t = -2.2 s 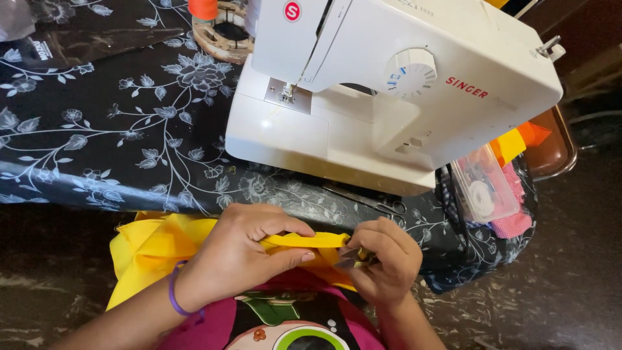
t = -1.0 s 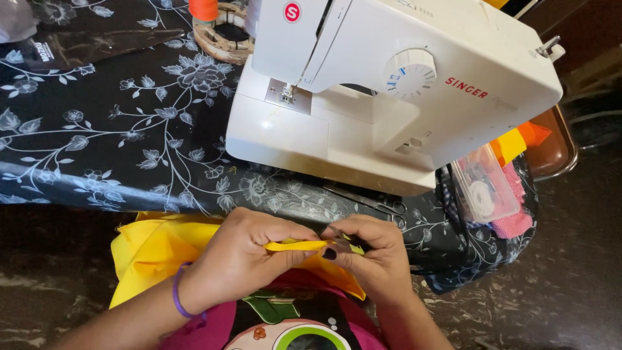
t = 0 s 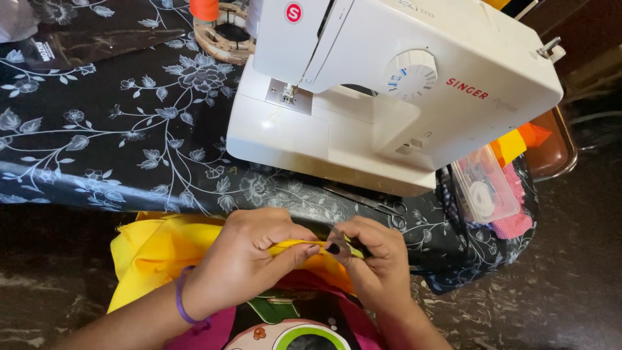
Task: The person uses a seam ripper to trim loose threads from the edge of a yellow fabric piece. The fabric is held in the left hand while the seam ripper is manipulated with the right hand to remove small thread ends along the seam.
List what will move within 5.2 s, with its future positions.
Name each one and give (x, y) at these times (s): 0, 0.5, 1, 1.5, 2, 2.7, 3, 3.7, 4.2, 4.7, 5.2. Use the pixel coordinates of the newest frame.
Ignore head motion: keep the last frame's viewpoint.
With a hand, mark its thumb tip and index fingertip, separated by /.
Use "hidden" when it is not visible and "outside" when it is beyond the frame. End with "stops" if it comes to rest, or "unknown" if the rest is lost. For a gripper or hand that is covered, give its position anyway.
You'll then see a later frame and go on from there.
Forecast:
yellow fabric piece: (199, 243) (198, 244) (198, 240) (207, 232) (210, 231) (209, 234) (209, 233) (206, 230) (252, 246) (240, 231) (235, 227)
yellow-handled thread snips: (350, 248) (356, 243) (344, 203) stops
left hand: (316, 246)/(320, 248) (312, 239)/(317, 249) (304, 231)/(312, 233) (312, 233)/(320, 234) (315, 239)/(322, 239) (320, 241)/(328, 239) (315, 238)/(323, 238) (313, 241)/(313, 248) (259, 227)/(260, 226) (193, 179)/(196, 171) (168, 170)/(166, 159)
right hand: (334, 243)/(329, 248) (332, 254)/(337, 240) (338, 205)/(343, 187) (337, 239)/(332, 234) (337, 247)/(332, 243) (346, 242)/(335, 239) (346, 246)/(329, 242) (329, 238)/(326, 247) (358, 223)/(352, 232) (372, 203)/(364, 206) (385, 191)/(380, 188)

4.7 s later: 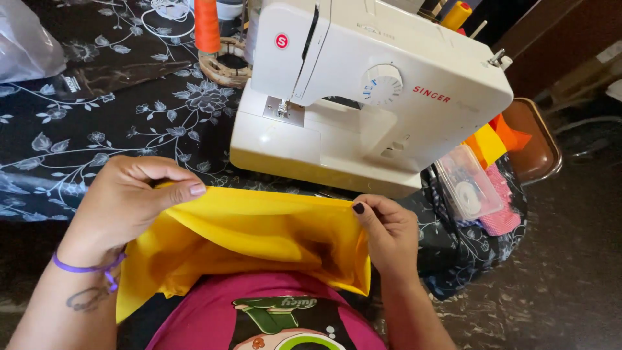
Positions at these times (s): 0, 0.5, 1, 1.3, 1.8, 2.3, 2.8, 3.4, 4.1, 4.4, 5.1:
yellow fabric piece: (243, 233) (239, 231) (242, 223) (263, 246) (222, 248) (218, 253) (217, 252) (218, 245) (215, 246) stops
yellow-handled thread snips: (338, 212) (338, 212) (338, 212) (338, 212) (338, 212) (338, 212) (338, 212) (338, 212) (342, 254) (332, 249) (330, 249)
left hand: (202, 189)/(204, 182) (181, 181)/(180, 172) (161, 159)/(152, 154) (246, 188)/(245, 168) (337, 242)/(336, 245) (341, 265)/(344, 253) (333, 255)/(332, 260) (306, 246)/(311, 248) (304, 245)/(312, 233) stops
right hand: (360, 205)/(353, 209) (372, 195)/(367, 193) (373, 201)/(368, 201) (370, 215)/(364, 218) (362, 239)/(359, 241) (358, 248)/(352, 252) (355, 249)/(346, 254) (341, 231)/(343, 218) (351, 261)/(331, 257) (333, 262)/(332, 252) (330, 262)/(334, 253)

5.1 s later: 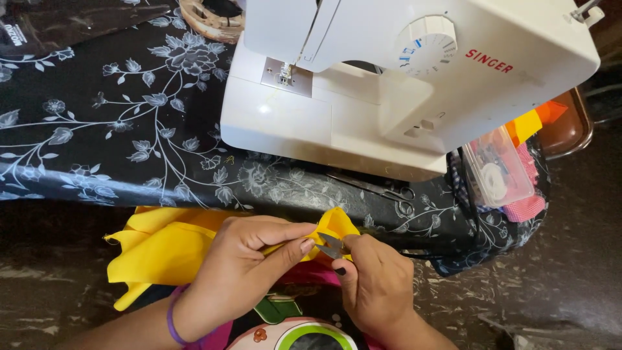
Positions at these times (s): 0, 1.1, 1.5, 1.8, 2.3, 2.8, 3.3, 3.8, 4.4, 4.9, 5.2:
yellow-handled thread snips: (342, 252) (347, 251) (360, 258) (357, 257) (348, 251) (348, 251) (377, 257) (350, 251) (381, 255) (351, 249) (350, 247)
left hand: (312, 244)/(322, 228) (315, 243)/(324, 231) (319, 246)/(330, 236) (317, 242)/(324, 230) (317, 242)/(325, 228) (319, 242)/(327, 230) (324, 245)/(334, 234) (319, 243)/(327, 230) (321, 242)/(328, 229) (317, 240)/(328, 223) (318, 239)/(331, 221)
right hand: (342, 266)/(344, 248) (347, 262)/(348, 249) (366, 270)/(344, 260) (359, 268)/(349, 251) (348, 261)/(348, 249) (350, 262)/(344, 251) (381, 263)/(355, 256) (351, 263)/(346, 258) (382, 261)/(363, 254) (350, 261)/(347, 251) (348, 259)/(348, 250)

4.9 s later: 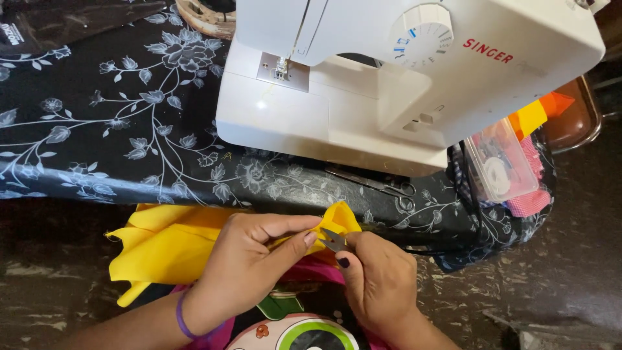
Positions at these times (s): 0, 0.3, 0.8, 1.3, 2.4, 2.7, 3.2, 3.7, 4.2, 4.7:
yellow-handled thread snips: (345, 246) (344, 244) (345, 246) (346, 243) (354, 248) (344, 246) (344, 245) (362, 250) (346, 247) (348, 247)
left hand: (313, 237)/(324, 220) (314, 236)/(328, 217) (314, 236)/(324, 219) (318, 238)/(328, 223) (313, 233)/(324, 218) (315, 234)/(327, 218) (318, 236)/(329, 220) (320, 235)/(331, 219) (316, 235)/(321, 201) (317, 240)/(324, 202)
right hand: (347, 258)/(345, 248) (345, 255)/(345, 246) (346, 258)/(346, 247) (346, 256)/(346, 245) (359, 256)/(348, 242) (345, 257)/(347, 248) (343, 256)/(345, 247) (366, 258)/(352, 242) (348, 259)/(349, 253) (353, 258)/(349, 248)

